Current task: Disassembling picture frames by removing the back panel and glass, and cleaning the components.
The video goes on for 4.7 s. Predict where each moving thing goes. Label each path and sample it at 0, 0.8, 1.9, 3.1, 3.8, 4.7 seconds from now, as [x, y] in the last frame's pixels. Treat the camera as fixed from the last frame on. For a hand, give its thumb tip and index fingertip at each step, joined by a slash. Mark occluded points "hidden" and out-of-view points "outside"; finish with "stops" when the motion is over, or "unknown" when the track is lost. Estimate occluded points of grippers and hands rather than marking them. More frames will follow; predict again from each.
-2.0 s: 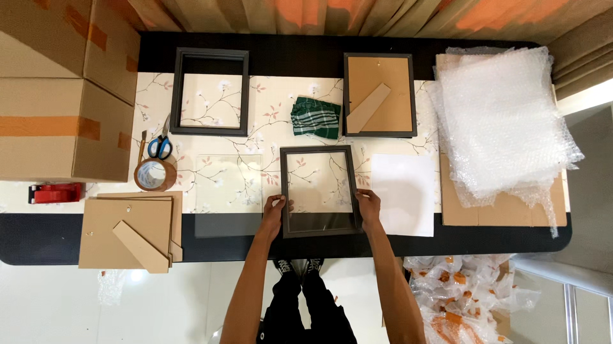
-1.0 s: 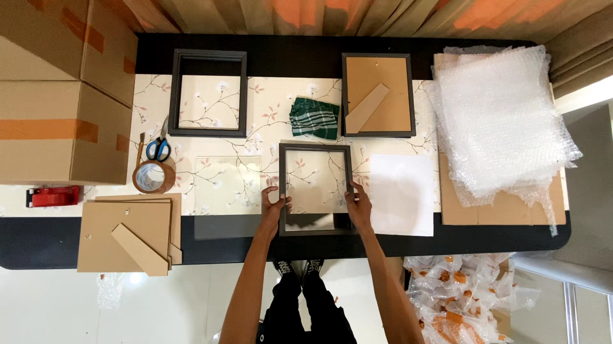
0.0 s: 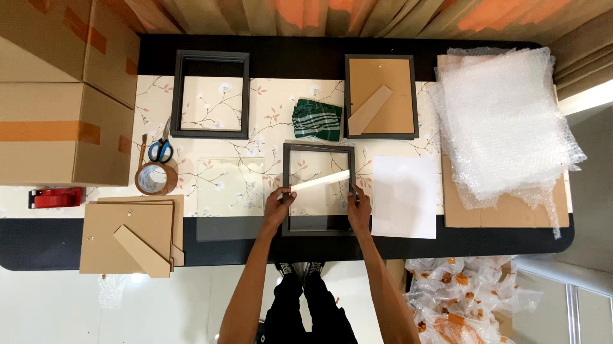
clear glass pane: [319, 189] [320, 190] [232, 197] [238, 198] [230, 199] [230, 199]
left hand: [293, 190]/[292, 190] [290, 194]/[293, 192] [194, 207]/[194, 205] [201, 205]/[201, 203] [221, 198]/[220, 190] [290, 207]/[277, 198]
right hand: [353, 194]/[353, 185] [355, 194]/[355, 190] [259, 200]/[260, 199] [265, 200]/[267, 201] [285, 191]/[287, 189] [352, 198]/[357, 191]

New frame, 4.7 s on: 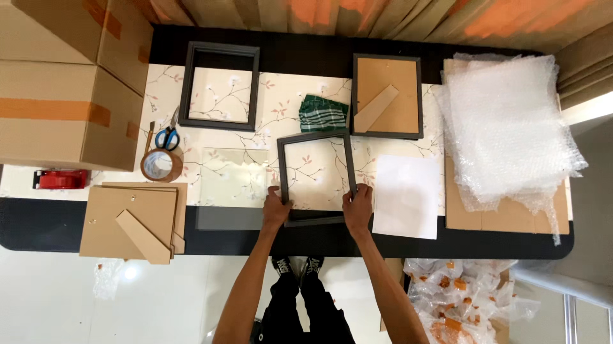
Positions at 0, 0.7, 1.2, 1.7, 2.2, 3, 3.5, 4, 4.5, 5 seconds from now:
black picture frame: [317, 179] [263, 88] [224, 78] [221, 83] stops
black picture frame: [387, 96] [387, 96] [387, 96] [387, 96] [387, 96] [387, 96] [387, 96] [387, 96] [388, 96] [376, 103]
brown backing panel with stand: [387, 96] [387, 96] [387, 96] [387, 96] [387, 96] [387, 96] [387, 96] [387, 96] [388, 96] [376, 103]
left hand: [291, 200]/[279, 190] [227, 121]/[220, 111] [194, 115]/[183, 98] [188, 113]/[181, 98] [183, 112]/[178, 102] [314, 179]/[321, 172] [358, 201]/[362, 197] [329, 157]/[334, 152] [359, 123]/[353, 113] [341, 129]/[337, 124]
right hand: [354, 193]/[359, 186] [303, 137]/[309, 124] [260, 114]/[264, 107] [254, 120]/[258, 113] [261, 140]/[265, 131] [394, 192]/[397, 187] [423, 199]/[443, 198] [406, 150]/[415, 148] [413, 132]/[423, 133] [409, 139]/[409, 140]

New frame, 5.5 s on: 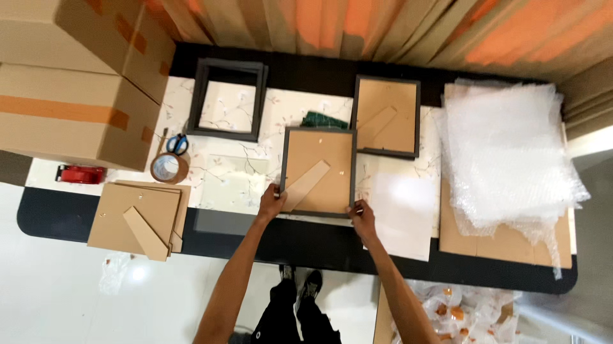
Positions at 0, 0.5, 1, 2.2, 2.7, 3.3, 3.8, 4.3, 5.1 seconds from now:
black picture frame: [319, 172] [312, 169] [311, 174] [315, 181] [315, 181] [314, 183] stops
brown backing panel with stand: [319, 172] [312, 169] [311, 174] [315, 181] [314, 180] [313, 182] [313, 181] [308, 182] [309, 184]
green plaid cloth: [324, 120] [324, 120] [324, 120] [320, 128] [318, 101] stops
left hand: [285, 195]/[281, 189] [278, 190]/[276, 183] [283, 170]/[279, 158] [283, 173]/[282, 164] [283, 173]/[283, 164] [284, 179]/[284, 169] [287, 182]/[286, 167] [282, 184]/[281, 171] [302, 205]/[296, 187]
right hand: [347, 207]/[352, 208] [341, 201]/[346, 198] [339, 179]/[351, 165] [333, 137]/[338, 125] [335, 107]/[336, 100] [343, 188]/[350, 182] [342, 190]/[350, 179] [337, 193]/[344, 183] [338, 200]/[346, 188]

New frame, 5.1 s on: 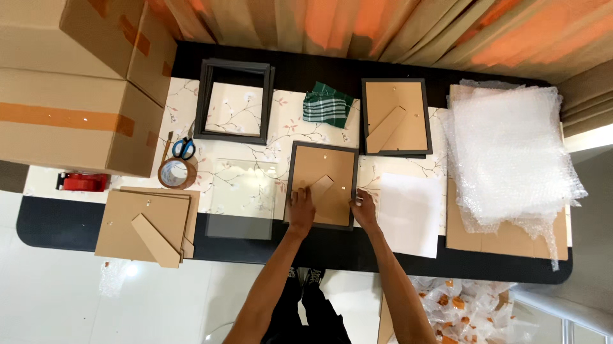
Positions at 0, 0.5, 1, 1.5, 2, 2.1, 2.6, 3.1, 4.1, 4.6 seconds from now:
brown backing panel with stand: [321, 185] [324, 186] [326, 186] [325, 186] [337, 187] [343, 189] [302, 181] [163, 214] [139, 227] [141, 223]
left hand: [314, 206]/[308, 188] [318, 206]/[311, 189] [317, 207]/[312, 187] [293, 194]/[293, 186] [290, 200]/[288, 195] [291, 201]/[288, 195] [274, 189]/[275, 190] [159, 244]/[159, 244] [147, 252]/[140, 253] [170, 236]/[165, 231]
right hand: [351, 201]/[357, 188] [348, 202]/[357, 189] [347, 200]/[357, 191] [352, 195]/[351, 196] [364, 197]/[363, 197] [369, 197]/[367, 197] [334, 182]/[334, 180] [204, 190]/[199, 182] [164, 204]/[153, 195] [227, 212]/[216, 203]

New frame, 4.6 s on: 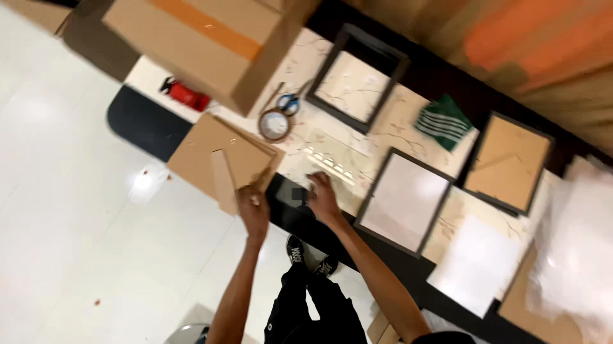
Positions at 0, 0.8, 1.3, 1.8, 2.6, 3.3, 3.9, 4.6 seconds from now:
left hand: [256, 189]/[253, 182] [373, 196]/[368, 193] [366, 198]/[365, 199] [366, 198]/[367, 198] [365, 198]/[365, 197] [374, 237]/[378, 219] stops
right hand: [312, 189]/[306, 175] [431, 238]/[436, 231] [428, 241]/[433, 231] [428, 240]/[435, 230] [427, 241]/[435, 231] [434, 197]/[449, 186] [432, 193]/[444, 185] [430, 223]/[434, 221]

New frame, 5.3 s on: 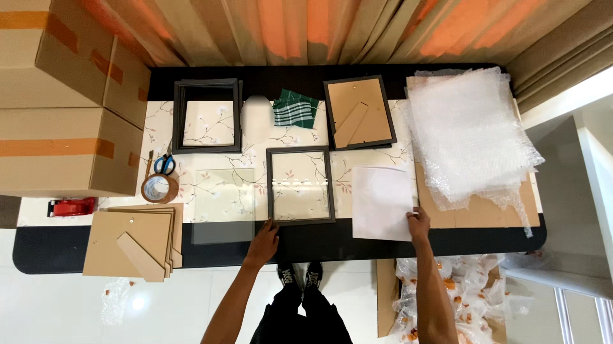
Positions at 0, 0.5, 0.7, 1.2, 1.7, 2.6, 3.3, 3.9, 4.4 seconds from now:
left hand: [277, 235]/[278, 226] [277, 234]/[278, 228] [276, 234]/[279, 227] [271, 227]/[274, 219] [273, 217]/[266, 212] [269, 215]/[269, 213] stops
right hand: [409, 214]/[410, 209] [410, 212]/[413, 210] [412, 210]/[415, 208] [403, 209]/[406, 201] [329, 216]/[338, 206] [333, 213]/[335, 208] [322, 214]/[333, 203] [335, 213]/[337, 215] [333, 213]/[333, 217]

